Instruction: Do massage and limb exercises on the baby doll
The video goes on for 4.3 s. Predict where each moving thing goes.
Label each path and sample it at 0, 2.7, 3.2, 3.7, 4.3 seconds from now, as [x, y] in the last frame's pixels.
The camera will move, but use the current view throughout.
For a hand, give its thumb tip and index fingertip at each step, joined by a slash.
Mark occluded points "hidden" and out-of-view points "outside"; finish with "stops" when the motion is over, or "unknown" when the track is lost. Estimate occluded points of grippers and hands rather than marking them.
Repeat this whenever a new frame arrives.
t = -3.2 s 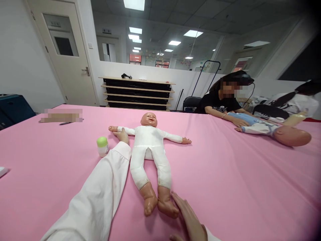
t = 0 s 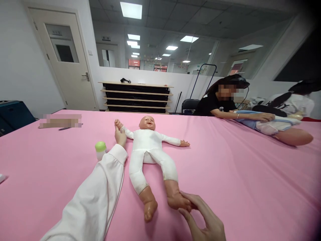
right hand: [182, 205]/[181, 197] [189, 220]/[190, 204] [187, 217]/[186, 201] [177, 157]/[172, 155] [185, 138]/[184, 134]

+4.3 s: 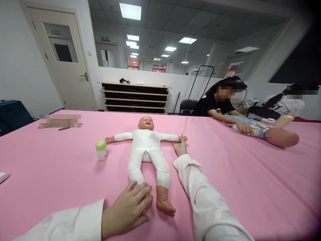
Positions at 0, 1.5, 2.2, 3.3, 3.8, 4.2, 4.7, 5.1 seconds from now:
left hand: [149, 217]/[152, 198] [123, 198]/[129, 196] [131, 145]/[135, 146] [132, 153]/[136, 151] [132, 210]/[136, 203] [133, 213]/[135, 199] [174, 144]/[174, 142] [178, 140]/[177, 137]
right hand: [182, 137]/[181, 133] [184, 132]/[183, 133] [154, 130]/[153, 126] [155, 129]/[154, 127] [183, 138]/[182, 140] unknown

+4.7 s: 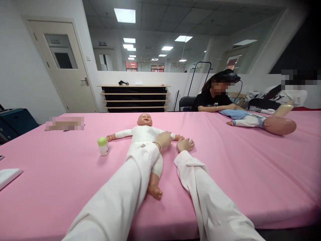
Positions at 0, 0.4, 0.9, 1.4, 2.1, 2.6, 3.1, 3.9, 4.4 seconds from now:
left hand: [171, 137]/[172, 136] [176, 134]/[175, 131] [177, 136]/[177, 135] [155, 126]/[157, 123] [120, 132]/[112, 126] [117, 129]/[116, 127] unknown
right hand: [182, 137]/[186, 138] [179, 134]/[179, 132] [180, 134]/[178, 133] [185, 137]/[185, 135] [118, 126]/[115, 126] [118, 127]/[117, 129] [119, 177]/[109, 169] [128, 176]/[122, 174] [134, 169]/[127, 168]

